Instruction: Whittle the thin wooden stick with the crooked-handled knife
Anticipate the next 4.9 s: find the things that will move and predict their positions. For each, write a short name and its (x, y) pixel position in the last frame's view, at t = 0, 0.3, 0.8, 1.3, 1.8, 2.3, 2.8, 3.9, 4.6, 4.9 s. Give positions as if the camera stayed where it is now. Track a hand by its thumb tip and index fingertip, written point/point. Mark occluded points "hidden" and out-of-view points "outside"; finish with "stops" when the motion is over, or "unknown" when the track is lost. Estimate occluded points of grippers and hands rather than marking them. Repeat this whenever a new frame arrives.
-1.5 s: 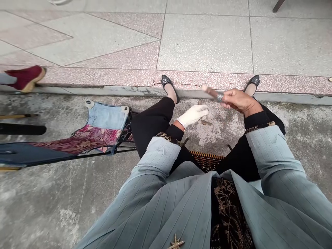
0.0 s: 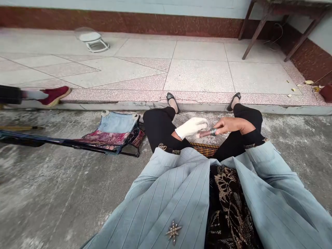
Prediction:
brown wooden-handled tool with metal band: (220, 131) (220, 118) (222, 136) (226, 119) (232, 124) (226, 122) (228, 131) (222, 138) (232, 129) (224, 131)
left hand: (207, 126)/(207, 128) (210, 128)/(209, 132) (210, 125)/(211, 126) (211, 131)/(211, 134) (209, 129)/(209, 128) (213, 129)/(212, 132) (212, 129)/(212, 131) (212, 129)/(212, 132) (212, 130)/(211, 132) (213, 126)/(213, 129)
right hand: (215, 135)/(218, 136) (213, 116)/(217, 120) (217, 141)/(219, 141) (218, 118)/(221, 119) (219, 128)/(221, 126) (216, 122)/(218, 120) (217, 135)/(219, 134) (217, 142)/(219, 144) (220, 128)/(224, 130) (217, 133)/(220, 135)

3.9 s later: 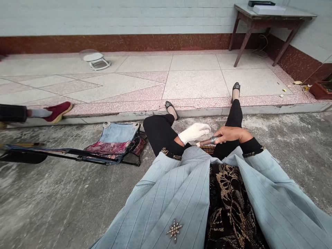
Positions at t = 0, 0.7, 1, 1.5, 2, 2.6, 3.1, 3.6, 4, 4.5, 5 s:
brown wooden-handled tool with metal band: (220, 138) (229, 130) (221, 131) (227, 124) (221, 135) (229, 128) (221, 136) (228, 128) (222, 141) (228, 122) (220, 137)
right hand: (215, 143)/(217, 145) (218, 130)/(222, 132) (214, 133)/(217, 136) (219, 122)/(224, 126) (216, 137)/(218, 139) (220, 126)/(224, 129) (217, 139)/(217, 141) (218, 126)/(224, 129) (220, 145)/(221, 146) (222, 119)/(227, 123) (215, 140)/(217, 141)

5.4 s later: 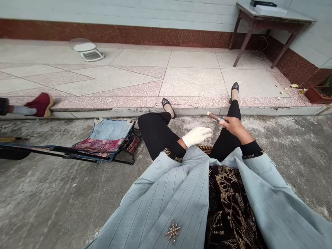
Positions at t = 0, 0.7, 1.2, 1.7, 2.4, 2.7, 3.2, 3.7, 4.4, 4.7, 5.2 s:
brown wooden-handled tool with metal band: (226, 124) (225, 122) (221, 137) (226, 128) (223, 122) (228, 134) (223, 120) (220, 136) (219, 134) (221, 118) (228, 133)
left hand: (212, 135)/(211, 137) (213, 136)/(212, 139) (210, 130)/(211, 132) (210, 133)/(211, 133) (212, 135)/(212, 139) (209, 133)/(210, 135) (210, 135)/(210, 138) (207, 131)/(208, 133) stops
right hand: (219, 122)/(223, 126) (218, 119)/(220, 123) (216, 140)/(216, 141) (217, 126)/(222, 129) (214, 120)/(218, 124) (215, 138)/(223, 139) (217, 117)/(221, 123) (215, 139)/(218, 141) (214, 138)/(218, 140) (214, 116)/(217, 121) (216, 137)/(221, 138)

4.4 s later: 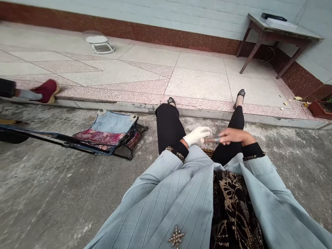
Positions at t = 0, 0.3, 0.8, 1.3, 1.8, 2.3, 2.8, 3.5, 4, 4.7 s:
brown wooden-handled tool with metal band: (223, 139) (227, 124) (232, 139) (223, 127) (231, 139) (226, 126) (231, 139) (228, 134) (223, 145) (231, 137)
left hand: (211, 134)/(211, 136) (212, 137)/(213, 140) (210, 135)/(212, 136) (213, 134)/(212, 138) (212, 138)/(212, 140) (215, 136)/(213, 141) (212, 138)/(212, 140) (213, 141)/(212, 144) (213, 140)/(211, 142) (212, 137)/(211, 139)
right hand: (218, 143)/(222, 145) (219, 121)/(222, 126) (219, 142)/(224, 144) (216, 125)/(219, 129) (218, 144)/(221, 143) (219, 121)/(222, 127) (218, 144)/(221, 144) (217, 131)/(221, 132) (218, 150)/(220, 150) (220, 137)/(224, 138)

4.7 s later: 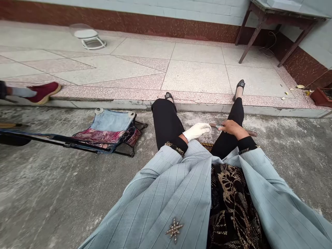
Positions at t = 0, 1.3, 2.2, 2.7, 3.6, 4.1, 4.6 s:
brown wooden-handled tool with metal band: (230, 129) (230, 132) (228, 133) (223, 121) (221, 122) (230, 133) (222, 119)
right hand: (219, 130)/(223, 131) (217, 137)/(219, 136) (216, 139)/(220, 138) (215, 114)/(219, 121) (215, 120)/(217, 124) (216, 136)/(220, 136) (214, 117)/(218, 121)

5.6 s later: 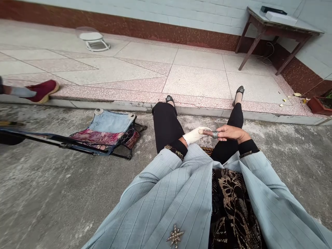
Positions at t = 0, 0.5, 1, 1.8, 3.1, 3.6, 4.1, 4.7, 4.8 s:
brown wooden-handled tool with metal band: (220, 135) (224, 126) (227, 130) (229, 125) (229, 127) (231, 122) (229, 123) (232, 120) (231, 120)
left hand: (212, 133)/(212, 135) (213, 137)/(212, 141) (217, 128)/(215, 132) (215, 129)/(215, 135) (215, 134)/(213, 137) (217, 129)/(215, 134) (217, 136)/(216, 139) (222, 134)/(218, 139) (222, 135)/(218, 140)
right hand: (217, 136)/(218, 139) (216, 123)/(220, 127) (224, 129)/(222, 133) (223, 125)/(224, 129) (221, 125)/(226, 127) (226, 120)/(228, 125) (222, 121)/(227, 125) (229, 116)/(229, 121) (226, 116)/(229, 121)

